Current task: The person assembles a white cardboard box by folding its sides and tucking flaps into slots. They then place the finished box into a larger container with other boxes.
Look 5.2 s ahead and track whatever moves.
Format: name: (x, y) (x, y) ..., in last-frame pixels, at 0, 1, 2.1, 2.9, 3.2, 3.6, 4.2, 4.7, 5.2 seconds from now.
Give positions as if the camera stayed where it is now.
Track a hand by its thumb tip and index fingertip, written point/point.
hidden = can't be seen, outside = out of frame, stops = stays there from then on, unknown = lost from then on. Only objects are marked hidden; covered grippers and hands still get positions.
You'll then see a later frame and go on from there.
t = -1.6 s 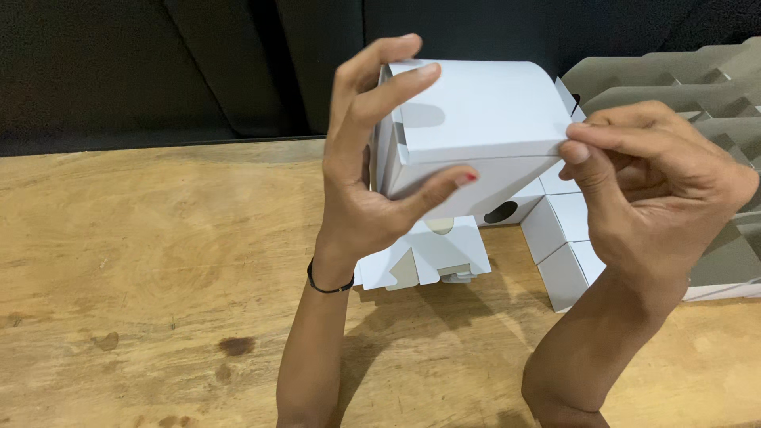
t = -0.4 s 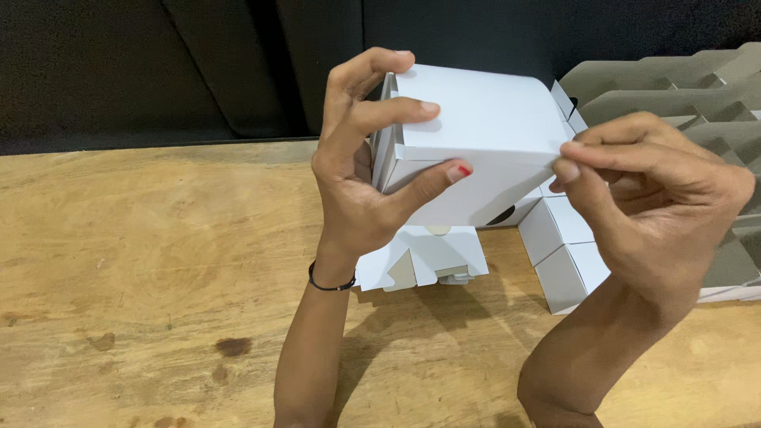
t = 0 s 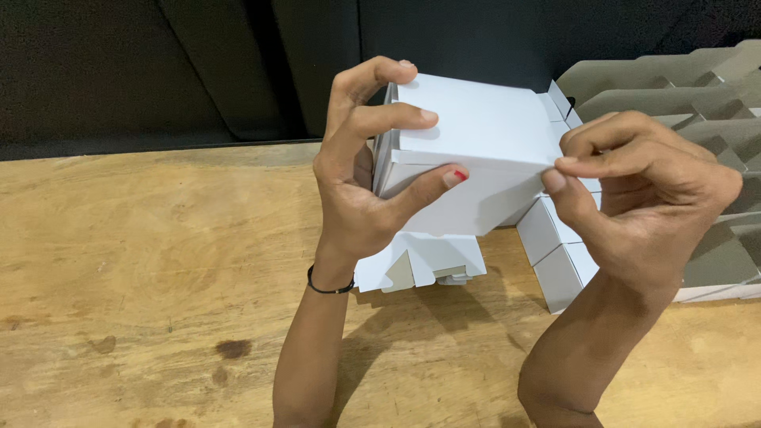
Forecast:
white cardboard box with oval window: (464, 155) (444, 172) (485, 172) (496, 119) (501, 126) (483, 164) (435, 169) (431, 168) (477, 163)
left hand: (460, 170)/(430, 128) (388, 138)/(384, 116) (419, 178)/(420, 169) (459, 153)/(458, 97) (526, 259)/(488, 102) (461, 226)/(403, 78) (338, 217)/(341, 35) (392, 158)/(388, 67) (420, 171)/(435, 122)
right hand: (540, 165)/(562, 169) (505, 204)/(509, 127) (571, 187)/(570, 157) (522, 164)/(537, 160) (528, 149)/(538, 144) (623, 225)/(644, 57) (448, 285)/(578, 97) (443, 242)/(484, 126) (513, 196)/(530, 137)

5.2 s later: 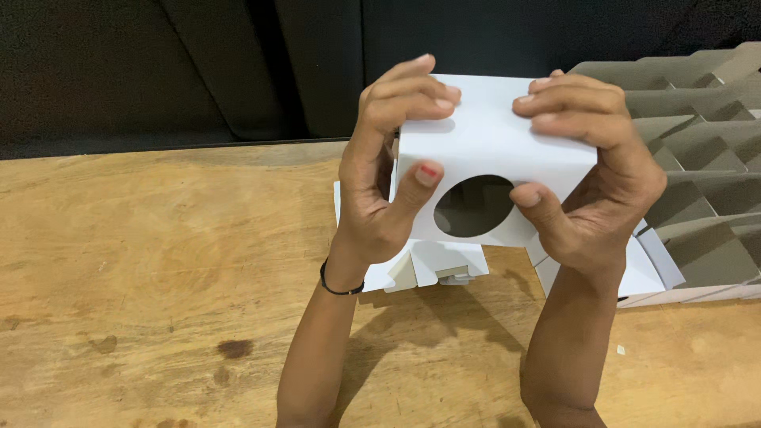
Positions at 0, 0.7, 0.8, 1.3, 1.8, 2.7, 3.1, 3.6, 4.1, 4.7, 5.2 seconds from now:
white cardboard box with oval window: (487, 160) (477, 170) (478, 170) (481, 176) (476, 168) (485, 172) (481, 176) (462, 184) (476, 192) (444, 189) (464, 185)
left hand: (432, 168)/(446, 119) (467, 170)/(465, 172) (471, 171)/(468, 175) (476, 170)/(479, 168) (449, 150)/(450, 147) (412, 155)/(447, 159) (426, 160)/(454, 168) (445, 171)/(450, 182) (424, 184)/(453, 159) (380, 107)/(387, 146) (429, 304)/(415, 103)
right hand: (523, 194)/(539, 135) (484, 176)/(495, 172) (485, 172)/(499, 178) (487, 179)/(489, 174) (528, 159)/(515, 148) (574, 156)/(556, 162) (563, 165)/(537, 170) (522, 190)/(505, 163) (495, 238)/(499, 138) (453, 285)/(490, 131) (516, 288)/(537, 117)

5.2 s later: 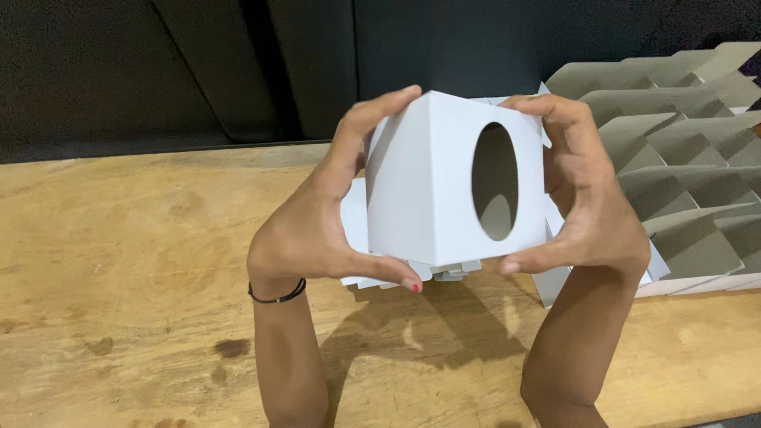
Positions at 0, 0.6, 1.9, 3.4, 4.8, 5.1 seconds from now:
white cardboard box with oval window: (454, 178) (431, 203) (537, 284) (521, 279) (511, 238) (514, 237)
left hand: (422, 292)/(407, 100) (420, 288)/(421, 141) (456, 315)/(484, 266) (474, 286)/(474, 273) (465, 260)/(473, 242) (472, 262)/(475, 239)
right hand: (505, 277)/(522, 114) (458, 290)/(452, 139) (533, 282)/(523, 278) (518, 280)/(501, 272) (514, 249)/(505, 237) (510, 251)/(516, 232)

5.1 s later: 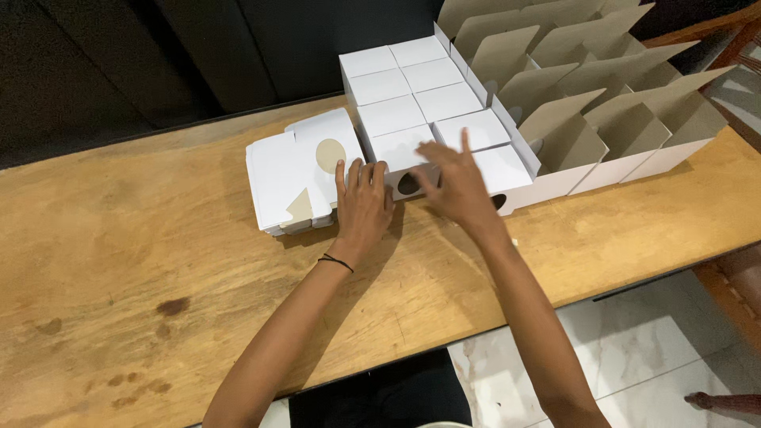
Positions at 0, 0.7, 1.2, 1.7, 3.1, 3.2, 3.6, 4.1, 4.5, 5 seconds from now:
white cardboard box blank with flaps: (302, 170) (302, 170) (302, 170) (302, 170) (302, 170) (302, 170) (302, 170) (294, 169) (270, 139) (254, 132)
left hand: (389, 197)/(384, 174) (397, 191)/(393, 156) (399, 190)/(382, 147) (394, 189)/(384, 156) (309, 186)/(298, 164) (302, 185)/(287, 162) (271, 182)/(243, 168) (257, 188)/(249, 171) (248, 184)/(249, 153) (307, 223)/(290, 154)
right hand: (411, 177)/(412, 159) (448, 155)/(461, 135) (468, 196)/(481, 172) (464, 212)/(484, 186) (339, 181)/(346, 165) (333, 181)/(341, 165) (314, 181)/(326, 173) (304, 197)/(331, 180) (302, 180)/(323, 159) (281, 209)/(293, 141)

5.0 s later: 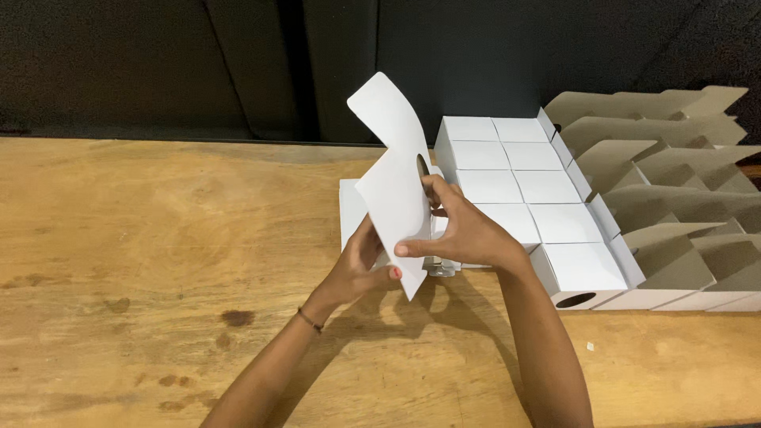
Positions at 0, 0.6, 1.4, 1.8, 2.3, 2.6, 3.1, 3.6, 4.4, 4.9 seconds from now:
white cardboard box blank with flaps: (396, 190) (436, 168) (446, 140) (448, 145) (431, 130) (450, 105) (440, 115) (457, 151) (445, 104) (416, 121)
left hand: (408, 282)/(402, 208) (435, 217)/(408, 138) (398, 127)/(407, 135) (381, 104)/(404, 135) (360, 116)/(377, 133) (373, 122)/(384, 149) (357, 115)/(368, 149) (372, 124)/(389, 154) (369, 109)/(367, 92) (439, 180)/(443, 129)
right hand: (395, 265)/(412, 198) (455, 219)/(433, 155) (443, 136)/(476, 130) (452, 124)/(477, 133) (497, 118)/(481, 129) (518, 108)/(482, 125) (518, 131)/(496, 147) (542, 117)/(508, 141) (512, 132)/(486, 146) (427, 152)/(429, 113)

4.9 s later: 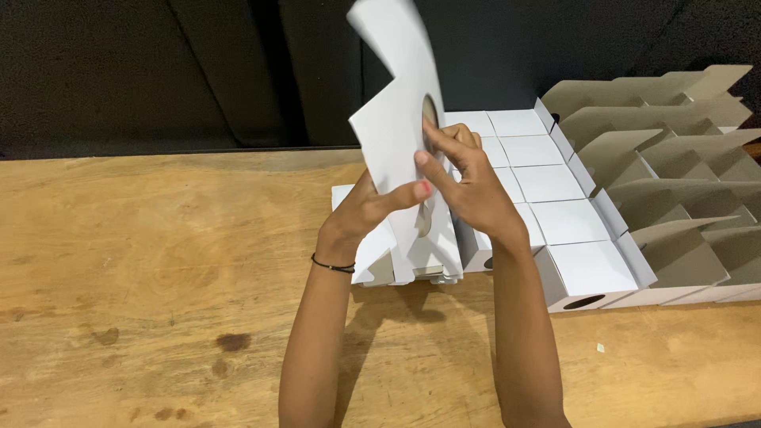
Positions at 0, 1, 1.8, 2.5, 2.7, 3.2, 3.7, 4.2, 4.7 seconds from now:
white cardboard box blank with flaps: (404, 137) (411, 135) (388, 169) (428, 116) (454, 95) (415, 106) (428, 97) (418, 138) (407, 146)
left hand: (433, 197)/(434, 138) (367, 115)/(341, 134) (352, 111)/(406, 124) (355, 140)/(344, 80) (437, 185)/(370, 74) (393, 155)/(334, 94) (411, 171)/(381, 146) (376, 154)/(335, 121) (384, 161)/(338, 140)
right hand: (419, 163)/(419, 121) (444, 164)/(449, 169) (440, 229)/(428, 147) (487, 138)/(496, 108) (518, 111)/(479, 102) (500, 138)/(470, 115) (519, 131)/(485, 139) (511, 151)/(510, 140) (443, 208)/(437, 185)

